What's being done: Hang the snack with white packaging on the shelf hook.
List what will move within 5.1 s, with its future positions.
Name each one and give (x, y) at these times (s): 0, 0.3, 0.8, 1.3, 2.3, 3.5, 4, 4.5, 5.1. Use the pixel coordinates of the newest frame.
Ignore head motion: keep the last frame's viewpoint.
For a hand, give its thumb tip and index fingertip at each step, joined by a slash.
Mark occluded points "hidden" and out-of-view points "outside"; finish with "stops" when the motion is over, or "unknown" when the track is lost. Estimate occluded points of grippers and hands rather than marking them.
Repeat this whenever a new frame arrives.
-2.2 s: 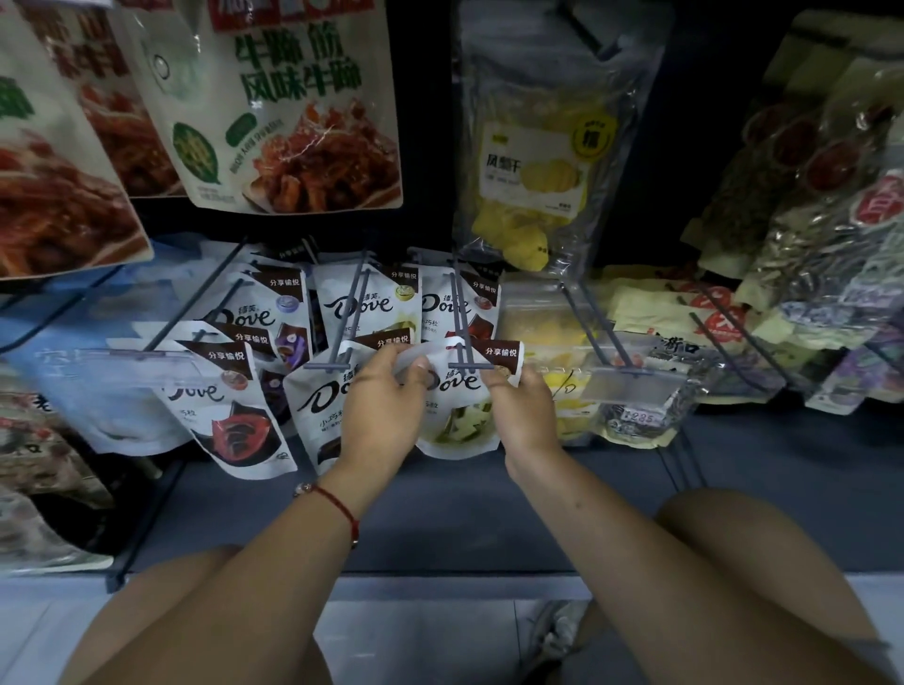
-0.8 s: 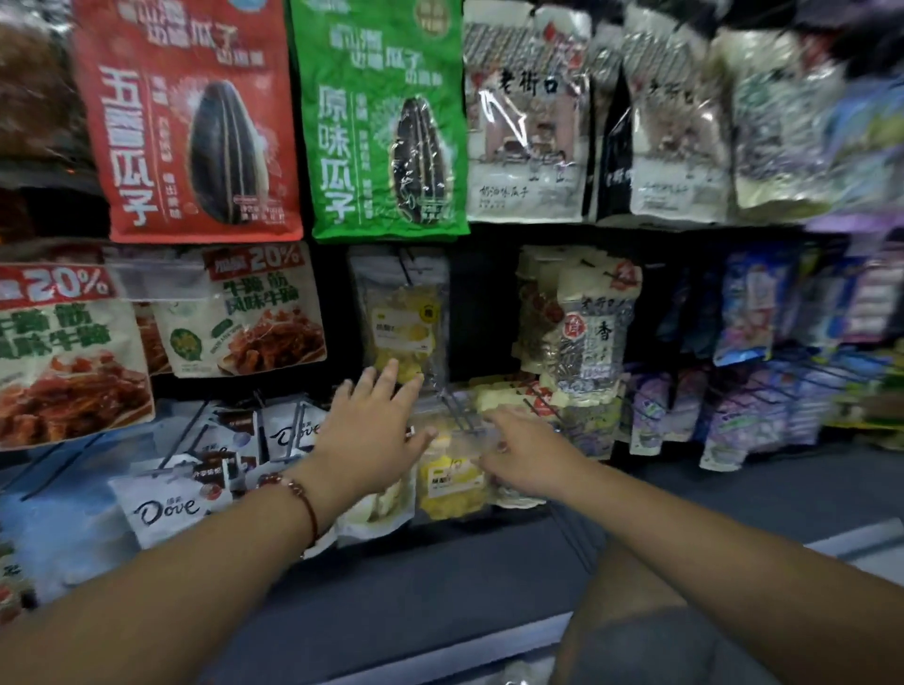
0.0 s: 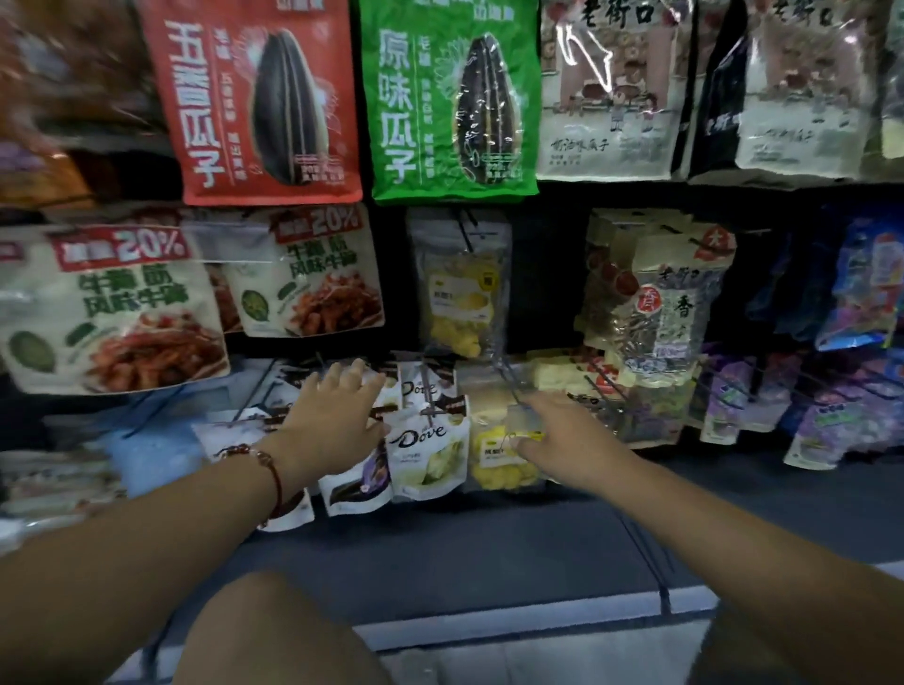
left hand: (391, 420)/(382, 366) (349, 469)/(336, 409) (374, 451)/(370, 397) (381, 426)/(371, 370) (557, 385)/(548, 335) (861, 246)/(834, 215) outside outside outside
right hand: (509, 436)/(518, 392) (445, 455)/(449, 399) (435, 432)/(445, 378) (444, 421)/(456, 358) (650, 415)/(665, 357) outside outside unknown

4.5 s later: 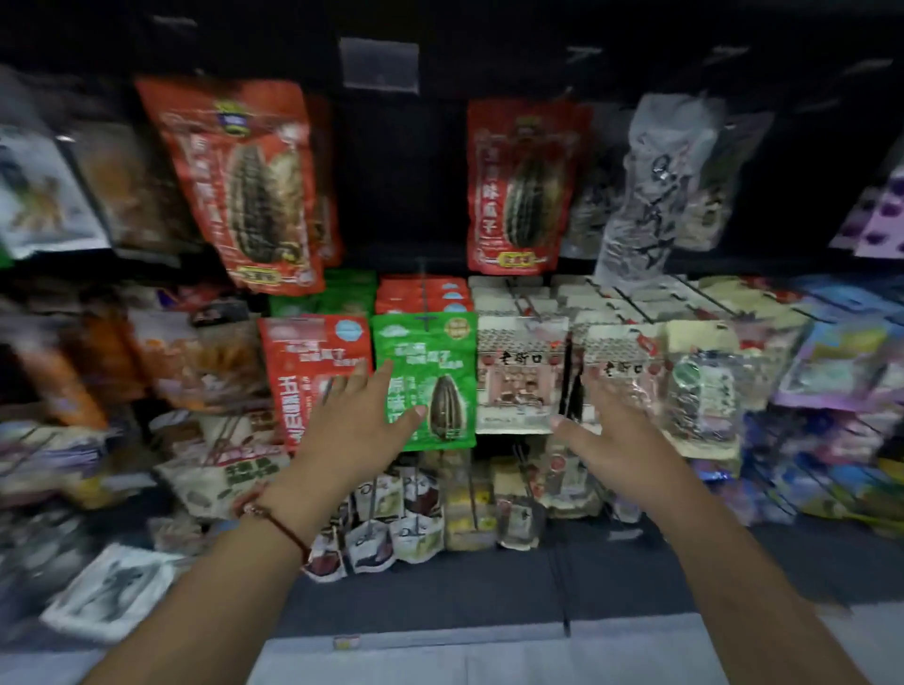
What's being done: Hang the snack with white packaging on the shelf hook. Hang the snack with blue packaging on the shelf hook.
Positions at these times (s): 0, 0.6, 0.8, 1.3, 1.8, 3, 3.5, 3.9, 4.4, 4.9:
red sunflower seed bag: (314, 370) (314, 370) (314, 370) (314, 370) (331, 402) (255, 467) (281, 464) (283, 456) (299, 451) (396, 431)
green sunflower seed bag: (427, 380) (427, 380) (427, 380) (427, 380) (424, 382) (306, 380) (319, 377) (323, 369) (313, 376) (313, 376)
left hand: (426, 404)/(390, 353) (226, 434)/(203, 386) (229, 407)/(217, 362) (292, 348)/(281, 304) (274, 349)/(285, 341) (203, 375)/(209, 382) (225, 374)/(232, 381) (232, 372)/(239, 378) (254, 370)/(261, 373) (376, 354)/(379, 356)
right hand: (546, 412)/(577, 361) (340, 435)/(374, 382) (348, 425)/(378, 377) (437, 337)/(448, 300) (437, 329)/(433, 329) (311, 337)/(320, 331) (316, 332)/(320, 323) (315, 313)/(324, 317) (346, 322)/(326, 302) (410, 355)/(413, 359)

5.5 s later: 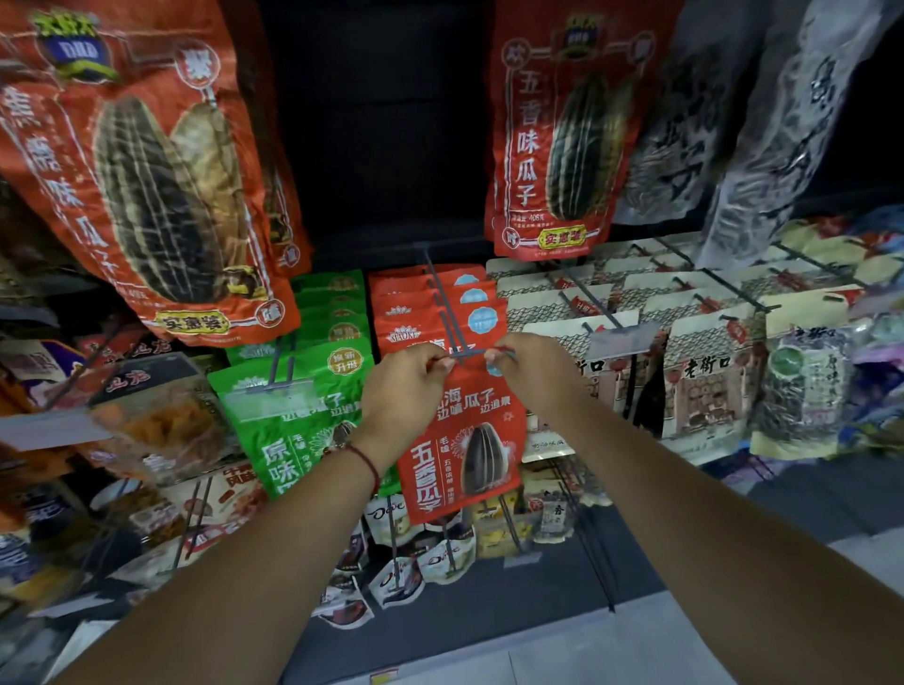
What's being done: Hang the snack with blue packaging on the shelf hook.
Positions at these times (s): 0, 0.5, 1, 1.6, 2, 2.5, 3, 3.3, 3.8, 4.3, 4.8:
cream seed pouch with green round label: (802, 376) (802, 376) (802, 376) (802, 376) (802, 376) (802, 376) (802, 376) (802, 376) (795, 372) (820, 438) outside
left hand: (450, 356)/(453, 368) (433, 390)/(417, 336) (417, 487)/(393, 412) (667, 534)/(622, 454) (752, 499)/(700, 421) (744, 409)/(711, 346) (731, 374)/(706, 324) (818, 390)/(776, 353) (829, 326)/(784, 288) (858, 378)/(857, 385) outside
right hand: (489, 346)/(496, 359) (481, 363)/(494, 348) (502, 517)/(551, 457) (776, 581)/(782, 500) (822, 543)/(815, 466) (772, 434)/(775, 377) (797, 368)/(788, 322) (864, 375)/(853, 331) (888, 313)/(900, 291) outside outside

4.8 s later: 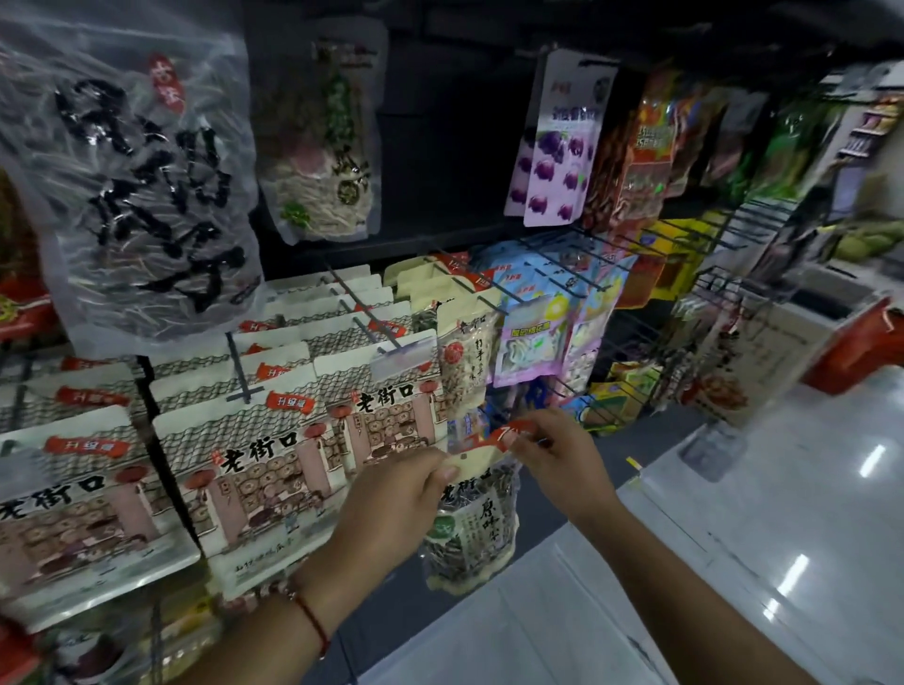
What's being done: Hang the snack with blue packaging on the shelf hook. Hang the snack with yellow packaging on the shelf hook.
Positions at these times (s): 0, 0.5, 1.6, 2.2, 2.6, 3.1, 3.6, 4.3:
cream seed pouch with green round label: (470, 517) (511, 451) (503, 392) (497, 400) (490, 377) (487, 394) (481, 386) (478, 353)
cream pouch of pale seeds: (465, 353) (465, 353) (464, 327) (560, 355) (624, 345) (590, 355) (575, 382) (553, 405)
left hand: (453, 466)/(444, 486) (515, 397)/(513, 410) (523, 332)/(506, 348) (507, 333)/(504, 339) (500, 320)/(504, 323) (504, 321)/(504, 309) (497, 316)/(494, 310) (478, 317)/(478, 291)
right hand: (504, 430)/(507, 437) (573, 336)/(558, 321) (508, 314)/(505, 312) (582, 309)/(582, 315) (639, 297)/(642, 304) (617, 312)/(617, 317) (603, 335)/(608, 338) (581, 361)/(583, 365)

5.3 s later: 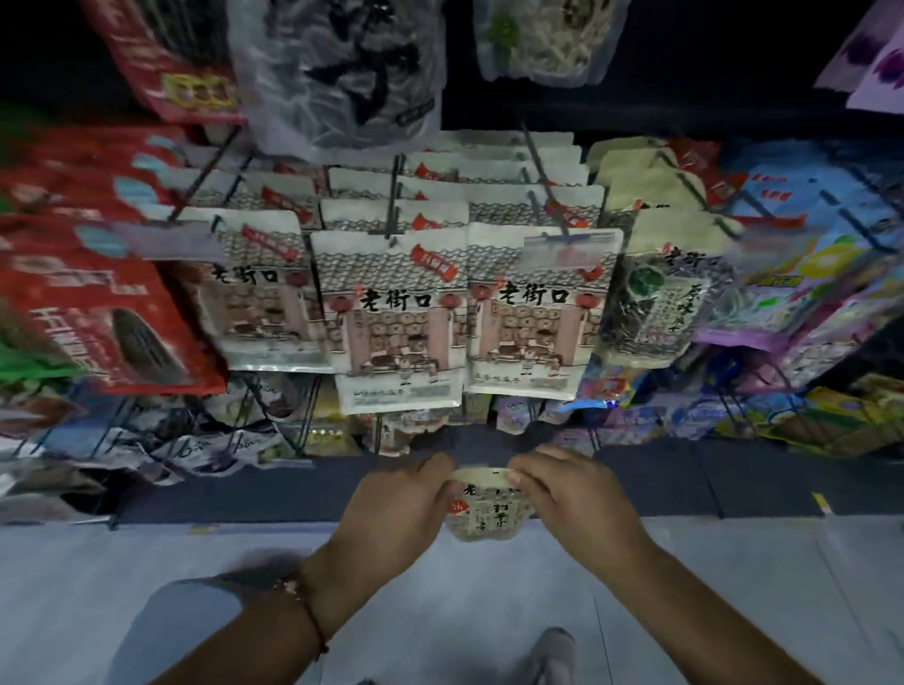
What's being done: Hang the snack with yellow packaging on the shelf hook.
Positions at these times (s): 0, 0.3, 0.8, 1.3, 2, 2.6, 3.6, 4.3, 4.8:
cream pouch of pale seeds: (487, 503) (424, 537) (412, 498) (402, 472) (391, 482) (411, 472) (413, 393) (396, 419) (396, 419)
cream pouch of dark seeds with red labels: hidden hidden (409, 411) (409, 411) (405, 421) (468, 489) (433, 517) (406, 516) (386, 527)
left hand: (455, 485)/(448, 479) (396, 505)/(385, 516) (395, 466)/(394, 473) (386, 450)/(386, 452) (378, 462)/(382, 459) (387, 434)/(392, 433) (390, 383)/(396, 373) (379, 493)/(381, 464) (371, 509)/(365, 510)
right hand: (517, 471)/(512, 480) (449, 501)/(449, 505) (423, 470)/(423, 463) (427, 410)/(426, 398) (426, 396)/(420, 392) (486, 451)/(484, 449) (439, 488)/(436, 491) (405, 497)/(405, 498) (386, 504)/(387, 507)

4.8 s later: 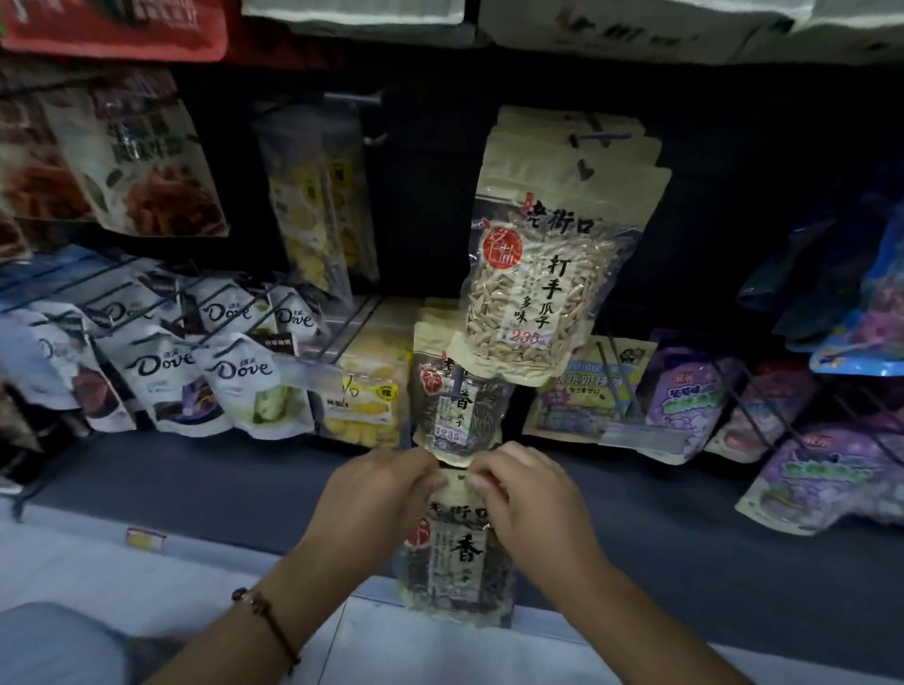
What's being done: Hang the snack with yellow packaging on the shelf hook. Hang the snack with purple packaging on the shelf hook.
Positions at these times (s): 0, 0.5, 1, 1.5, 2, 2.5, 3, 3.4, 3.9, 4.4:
cream pouch of dark seeds with red labels: (459, 545) (450, 461) (451, 451) (459, 437) (462, 449) stops
left hand: (442, 478)/(426, 485) (431, 402)/(426, 416) (433, 396)/(437, 396) (422, 402)/(433, 392) (431, 398)/(411, 323) unknown
right hand: (473, 475)/(474, 483) (463, 406)/(471, 412) (472, 394)/(472, 396) (483, 413)/(471, 389) (526, 351)/(554, 300) unknown

